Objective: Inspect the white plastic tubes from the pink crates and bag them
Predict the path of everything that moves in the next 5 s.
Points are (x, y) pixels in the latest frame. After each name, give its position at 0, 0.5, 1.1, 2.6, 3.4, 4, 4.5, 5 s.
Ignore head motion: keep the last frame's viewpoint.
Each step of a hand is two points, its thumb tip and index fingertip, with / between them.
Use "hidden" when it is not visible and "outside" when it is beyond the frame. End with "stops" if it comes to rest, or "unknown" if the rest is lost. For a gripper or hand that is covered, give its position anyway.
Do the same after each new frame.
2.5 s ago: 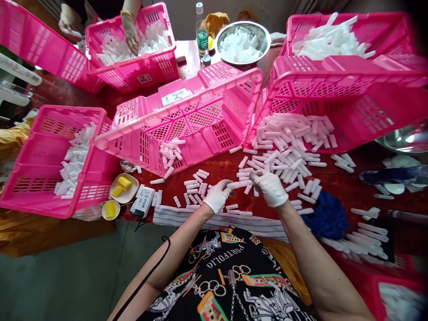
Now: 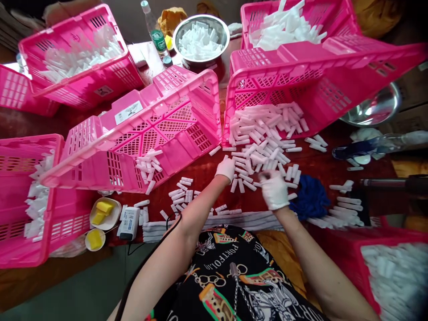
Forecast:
right hand: (257, 175)/(259, 176) (234, 196)/(236, 197) (234, 178)/(235, 182) (227, 179)/(224, 180) (227, 174)/(229, 181) (252, 165)/(255, 164) (217, 211)/(216, 213) (218, 210)/(218, 206)

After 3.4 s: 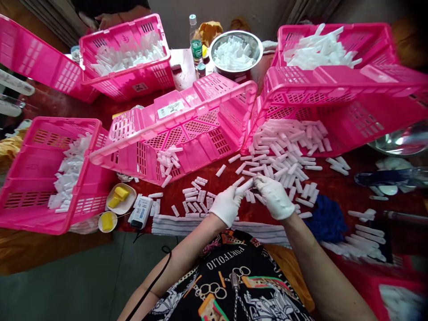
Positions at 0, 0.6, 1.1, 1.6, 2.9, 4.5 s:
bunch of short white plastic tubes: (169, 160) (169, 160) hidden hidden (180, 193) hidden
left hand: (246, 191)/(243, 197) (211, 179)/(209, 176) unknown
right hand: (253, 179)/(253, 186) (276, 175)/(278, 175) (229, 215)/(227, 217) (229, 214)/(229, 211) (245, 178)/(247, 181) (238, 208)/(241, 209)

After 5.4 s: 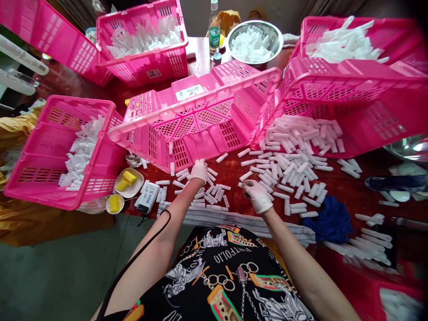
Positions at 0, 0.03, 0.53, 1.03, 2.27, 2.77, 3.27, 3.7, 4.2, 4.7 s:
white plastic tube: hidden hidden hidden hidden hidden (226, 176) (244, 181) (250, 188) (252, 192) (253, 179)
left hand: (207, 165)/(208, 163) (208, 165)/(209, 162) (237, 184)/(236, 180) (240, 186)/(238, 183) (219, 178)/(218, 175) (227, 181)/(226, 178) (244, 182)/(241, 185) (248, 187)/(246, 193) (250, 194)/(249, 193) (245, 183)/(245, 185)
right hand: (242, 181)/(245, 182) (242, 180)/(244, 182) (250, 168)/(251, 177) (256, 174)/(255, 181) unknown

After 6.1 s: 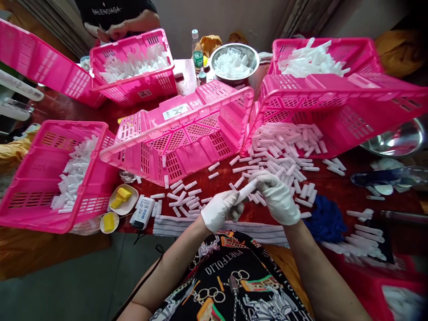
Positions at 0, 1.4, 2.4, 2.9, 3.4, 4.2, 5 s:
left hand: (241, 191)/(244, 197) (247, 193)/(245, 202) (248, 194)/(245, 206) (215, 179)/(214, 179) unknown
right hand: (255, 181)/(253, 183) (251, 171)/(255, 183) (245, 187)/(244, 194) (265, 167)/(262, 170) (230, 191)/(232, 190) (227, 181)/(231, 185) (233, 182)/(232, 191)

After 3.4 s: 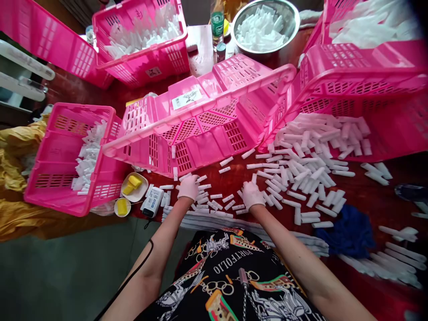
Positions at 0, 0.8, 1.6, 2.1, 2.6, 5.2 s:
white plastic tube: hidden (239, 196) (250, 198) hidden hidden hidden
right hand: (241, 189)/(244, 188) (243, 186)/(246, 190) (251, 192)/(248, 201) unknown

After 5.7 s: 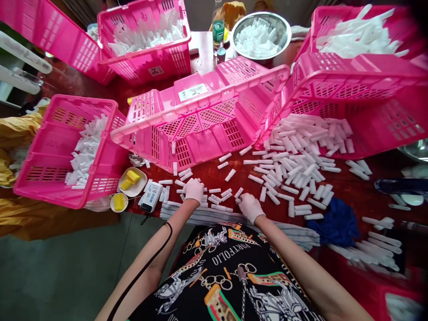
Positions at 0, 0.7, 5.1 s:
left hand: (204, 187)/(202, 188) (234, 189)/(233, 184) (183, 193)/(180, 191)
right hand: (237, 198)/(240, 201) (247, 182)/(243, 176) (218, 199)/(222, 195)

